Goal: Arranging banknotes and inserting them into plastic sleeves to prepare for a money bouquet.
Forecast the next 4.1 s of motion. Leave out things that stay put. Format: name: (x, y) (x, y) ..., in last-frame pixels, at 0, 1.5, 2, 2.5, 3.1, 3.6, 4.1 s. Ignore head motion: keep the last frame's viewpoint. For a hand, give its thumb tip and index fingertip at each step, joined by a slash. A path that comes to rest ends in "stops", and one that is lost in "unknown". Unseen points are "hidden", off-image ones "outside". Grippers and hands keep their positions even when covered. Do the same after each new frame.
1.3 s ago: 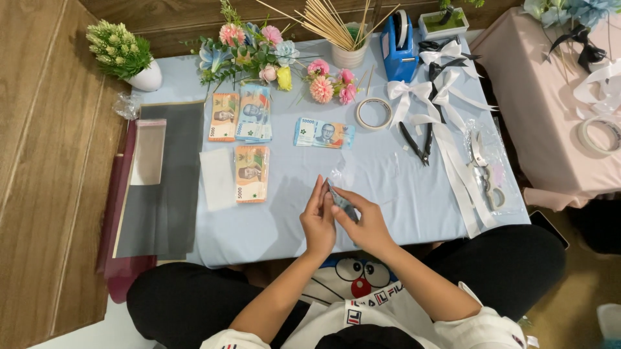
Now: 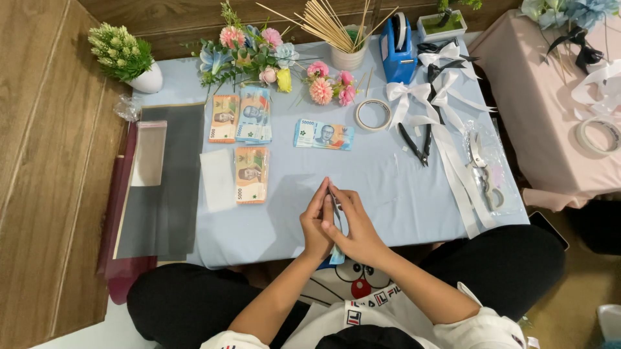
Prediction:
blue 50000 banknote: (338, 228) (350, 225) (351, 224) (340, 220) (327, 216) (330, 206) (338, 207)
clear plastic sleeve: (332, 190) (341, 191) (344, 191) (318, 178) (315, 177) (317, 183) (320, 182)
left hand: (328, 199)/(324, 178) (340, 204)/(338, 182) (343, 205)/(341, 185) (327, 198)/(319, 178) (323, 196)/(317, 176) (316, 196)/(308, 175) (319, 194)/(309, 175)
right hand: (322, 223)/(329, 184) (345, 194)/(343, 189) (349, 192)/(349, 184) (348, 202)/(333, 184) (322, 240)/(333, 189) (330, 225)/(326, 207) (353, 217)/(340, 203)

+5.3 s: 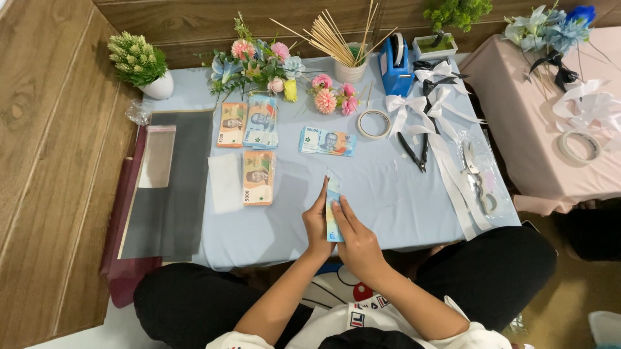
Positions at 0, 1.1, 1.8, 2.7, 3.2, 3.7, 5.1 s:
blue 50000 banknote: (333, 207) (334, 217) (360, 217) (356, 222) (351, 228) (349, 228) (339, 215)
clear plastic sleeve: (332, 182) (336, 195) (345, 196) (342, 197) (337, 200) (336, 203) (322, 199)
left hand: (337, 209)/(326, 185) (334, 198)/(334, 183) (354, 207)/(357, 199) (339, 192)/(339, 195) (347, 191)/(337, 208) (341, 204)/(343, 198) (317, 190)/(324, 174)
right hand: (346, 229)/(335, 206) (350, 211)/(341, 192) (354, 202)/(352, 195) (351, 204)/(351, 206) (346, 208)/(349, 194) (340, 207)/(343, 199) (348, 226)/(348, 227)

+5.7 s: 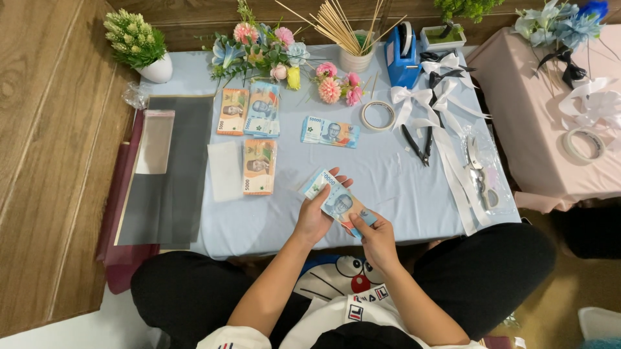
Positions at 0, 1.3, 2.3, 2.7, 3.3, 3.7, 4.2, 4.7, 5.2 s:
blue 50000 banknote: (341, 204) (334, 199) (323, 188) (326, 189) (327, 182) (333, 181) (340, 177) (337, 183) (334, 185)
clear plastic sleeve: (324, 189) (317, 183) (320, 186) (326, 189) (329, 183) (336, 182) (342, 177) (337, 183) (334, 183)
left hand: (328, 186)/(335, 170) (327, 185)/(333, 170) (334, 190)/(342, 178) (338, 191)/(347, 180) (316, 177)/(314, 179) (320, 180)/(312, 175) (316, 193)/(321, 186) (329, 231)/(328, 210) (328, 229)/(325, 210)
right hand: (350, 214)/(349, 212) (343, 207)/(343, 205) (346, 209)/(350, 211) (344, 207)/(351, 217) (374, 188)/(362, 196) (366, 197)/(368, 183) (378, 172)/(375, 170) (342, 218)/(331, 209) (349, 181)/(339, 166)

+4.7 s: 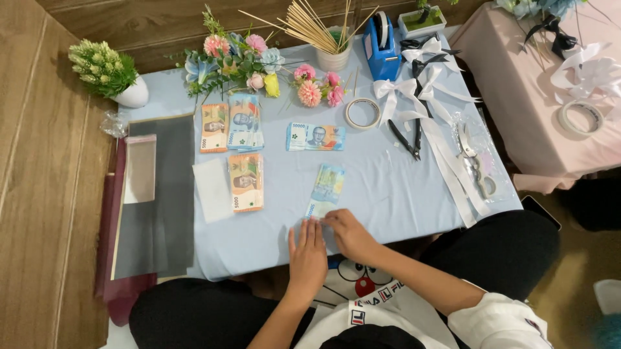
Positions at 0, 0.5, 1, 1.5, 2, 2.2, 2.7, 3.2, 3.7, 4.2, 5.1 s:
left hand: (322, 242)/(318, 221) (322, 239)/(317, 220) (314, 238)/(317, 223) (323, 244)/(320, 222) (313, 240)/(318, 217) (314, 237)/(319, 220) (313, 238)/(317, 219) (316, 235)/(317, 216) (315, 238)/(318, 216) (318, 239)/(319, 216) (307, 241)/(319, 217)
right hand: (334, 227)/(322, 219) (338, 187)/(325, 172) (317, 216)/(307, 199) (311, 232)/(308, 214) (326, 184)/(318, 180) (320, 226)/(311, 219) (330, 192)/(319, 181) (336, 186)/(327, 169) (329, 208)/(321, 189) (315, 223)/(312, 211) (328, 180)/(315, 171)

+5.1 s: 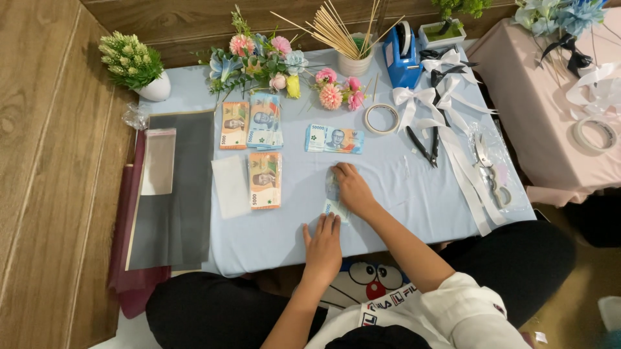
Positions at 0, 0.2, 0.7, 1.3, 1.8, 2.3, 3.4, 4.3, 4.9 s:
blue 50000 banknote: (336, 195) (341, 192) (338, 193) (335, 195) (337, 193) (340, 193) (344, 193) (352, 223) (359, 217)
clear plastic sleeve: (336, 193) (341, 190) (337, 191) (335, 193) (337, 191) (340, 191) (344, 193) (352, 221) (359, 216)
left hand: (327, 240)/(339, 217) (328, 243)/(338, 220) (329, 241)/(339, 218) (337, 239)/(338, 218) (339, 234)/(337, 219) (336, 235)/(339, 221) (340, 199)/(340, 191) (342, 207)/(323, 199) (356, 211)/(356, 199)
right hand: (347, 182)/(335, 172) (340, 221)/(330, 211) (340, 202)/(333, 190) (346, 198)/(332, 184) (354, 182)/(346, 172) (359, 198)/(347, 186) (358, 186)/(352, 175) (357, 221)/(351, 216) (366, 207)/(367, 198)

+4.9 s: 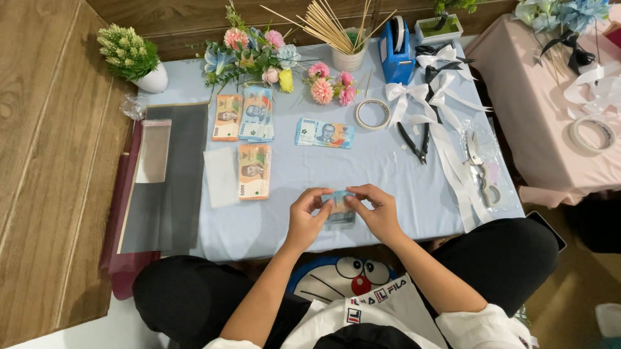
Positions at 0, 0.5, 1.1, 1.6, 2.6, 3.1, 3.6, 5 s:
blue 50000 banknote: (339, 207) (338, 204) (338, 203) (338, 201) (338, 206) (339, 203) (339, 201) (334, 193)
clear plastic sleeve: (339, 207) (338, 204) (338, 203) (338, 201) (338, 206) (339, 203) (339, 201) (334, 193)
left hand: (336, 202)/(335, 190) (332, 198)/(332, 192) (332, 199)/(333, 193) (329, 197)/(328, 191) (330, 197)/(326, 196) (333, 198)/(329, 197) (328, 205)/(324, 196) (334, 211)/(329, 185)
right hand: (346, 199)/(347, 190) (342, 199)/(344, 190) (348, 199)/(348, 188) (349, 196)/(351, 189) (352, 197)/(353, 196) (355, 192)/(355, 187) (357, 186)/(362, 180) (339, 196)/(336, 176)

